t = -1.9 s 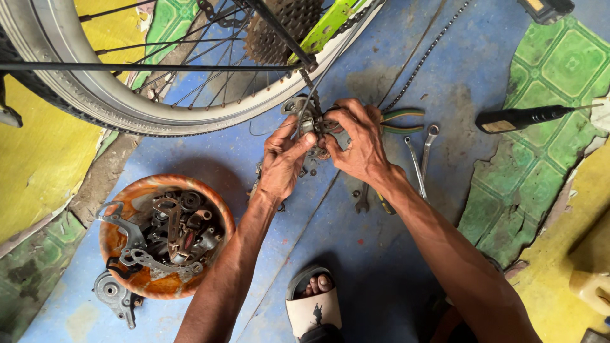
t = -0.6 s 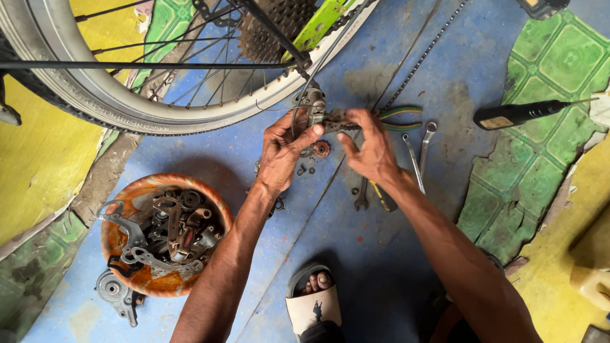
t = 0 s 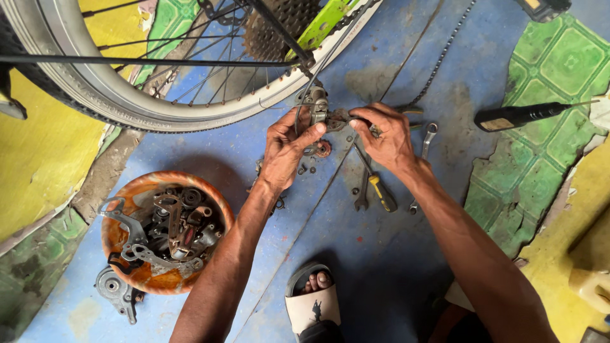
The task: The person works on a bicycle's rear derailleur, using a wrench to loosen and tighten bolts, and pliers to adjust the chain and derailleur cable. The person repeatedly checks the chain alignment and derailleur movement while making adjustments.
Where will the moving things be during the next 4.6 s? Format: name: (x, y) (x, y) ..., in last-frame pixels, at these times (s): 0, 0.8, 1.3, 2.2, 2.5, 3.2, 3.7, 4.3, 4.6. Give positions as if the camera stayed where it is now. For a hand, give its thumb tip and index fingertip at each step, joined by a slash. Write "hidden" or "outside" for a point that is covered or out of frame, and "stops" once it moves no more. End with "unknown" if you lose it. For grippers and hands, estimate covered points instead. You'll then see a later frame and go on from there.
right hand: (352, 121)/(354, 112) (347, 128)/(347, 114) (342, 132)/(344, 114) (331, 139)/(340, 134) (339, 131)/(341, 116) (345, 131)/(341, 120) stops

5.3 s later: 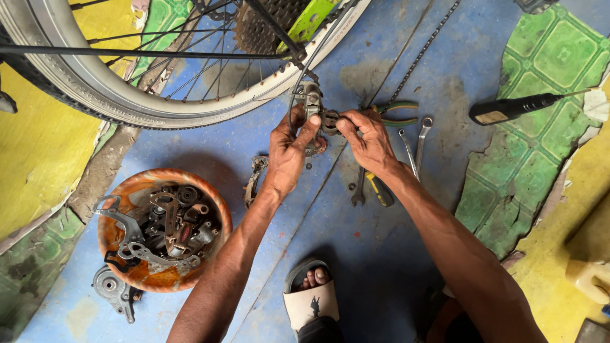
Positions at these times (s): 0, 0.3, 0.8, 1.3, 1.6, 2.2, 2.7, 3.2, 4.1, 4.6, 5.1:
red jockey wheel: (319, 144) (319, 144) (319, 144) (319, 144) (319, 144) (324, 146) (324, 145) hidden hidden (347, 138) (341, 118)
left hand: (317, 118)/(318, 109) (324, 131)/(315, 114) (320, 123)/(312, 114) (315, 124)/(307, 114) (316, 123)/(306, 112) (315, 125)/(307, 115) (316, 124)/(308, 115) stops
right hand: (338, 124)/(337, 120) (336, 124)/(335, 118) (334, 125)/(332, 116) (336, 151)/(337, 144) (325, 149)/(327, 137) (322, 148)/(322, 142) (321, 148)/(321, 144) (319, 151)/(322, 147) (320, 155)/(323, 140) (349, 143)/(347, 133) (343, 124)/(342, 114)

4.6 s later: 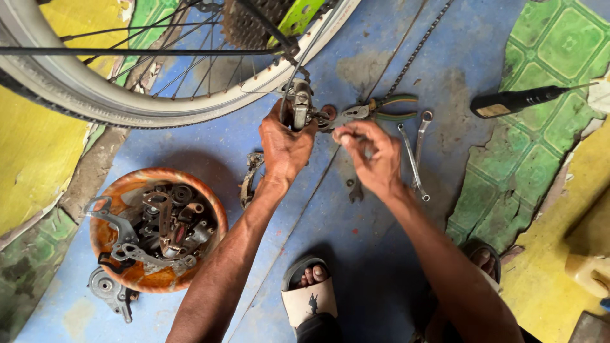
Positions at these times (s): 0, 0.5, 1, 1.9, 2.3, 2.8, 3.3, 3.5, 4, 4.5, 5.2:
red jockey wheel: (341, 135) (336, 115) (331, 117) (328, 116) (327, 115) (322, 115) stops
right hand: (345, 138)/(343, 128) (338, 119)/(337, 108) (335, 121)/(330, 110) (334, 121)/(335, 113) (335, 118)/(333, 114) (329, 117)/(323, 110) (343, 151)/(337, 143) (326, 148)/(326, 143) (332, 147)/(329, 144) (340, 118)/(341, 114) (329, 118)/(329, 114)

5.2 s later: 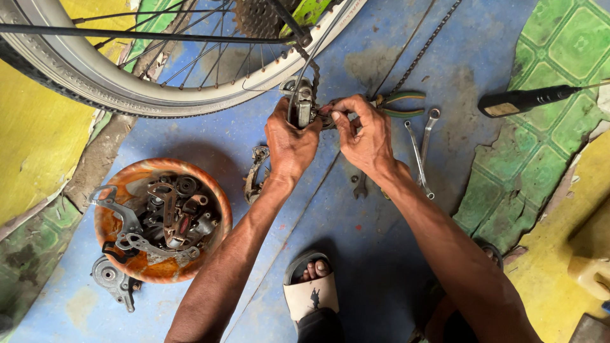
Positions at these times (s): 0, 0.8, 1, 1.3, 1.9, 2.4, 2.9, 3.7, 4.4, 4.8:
right hand: (335, 113)/(336, 109) (334, 116)/(330, 103) (333, 116)/(328, 107) (336, 117)/(334, 111) (337, 118)/(335, 110) (336, 118)/(339, 104) (336, 115)/(336, 107) (346, 127)/(339, 111) (342, 124)/(339, 109) (343, 120)/(337, 109)

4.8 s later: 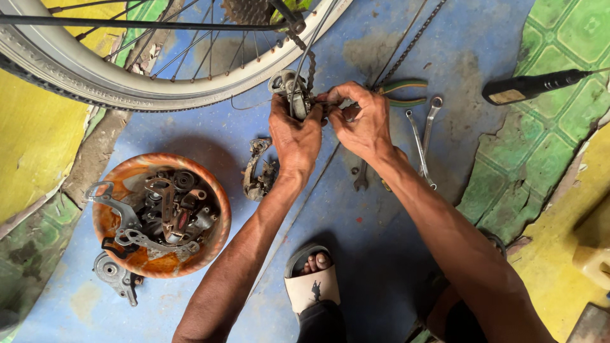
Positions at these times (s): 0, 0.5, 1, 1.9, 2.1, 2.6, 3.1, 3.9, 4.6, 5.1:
right hand: (335, 108)/(329, 98) (336, 109)/(335, 98) (335, 112)/(328, 96) (334, 136)/(331, 130) (319, 121)/(317, 116) (325, 134)/(325, 126) (327, 112)/(330, 105) (321, 112)/(332, 96) (321, 112)/(324, 98) (320, 114)/(324, 96)

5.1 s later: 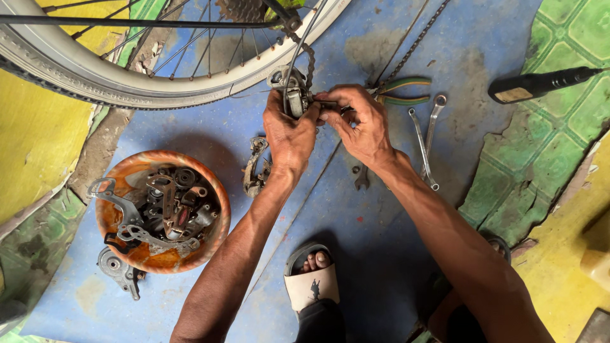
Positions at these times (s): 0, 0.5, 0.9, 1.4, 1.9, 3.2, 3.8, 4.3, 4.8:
bicycle chain: (416, 43) (416, 43) (411, 48) (407, 50) (403, 51) (400, 52) (401, 53) stops
right hand: (323, 113)/(327, 94) (334, 113)/(338, 108) (352, 114)/(353, 111) (350, 120)/(348, 116) (346, 119)/(341, 120) (322, 113)/(325, 108) (324, 113)/(320, 102) (322, 110)/(321, 102) (327, 114)/(323, 103)

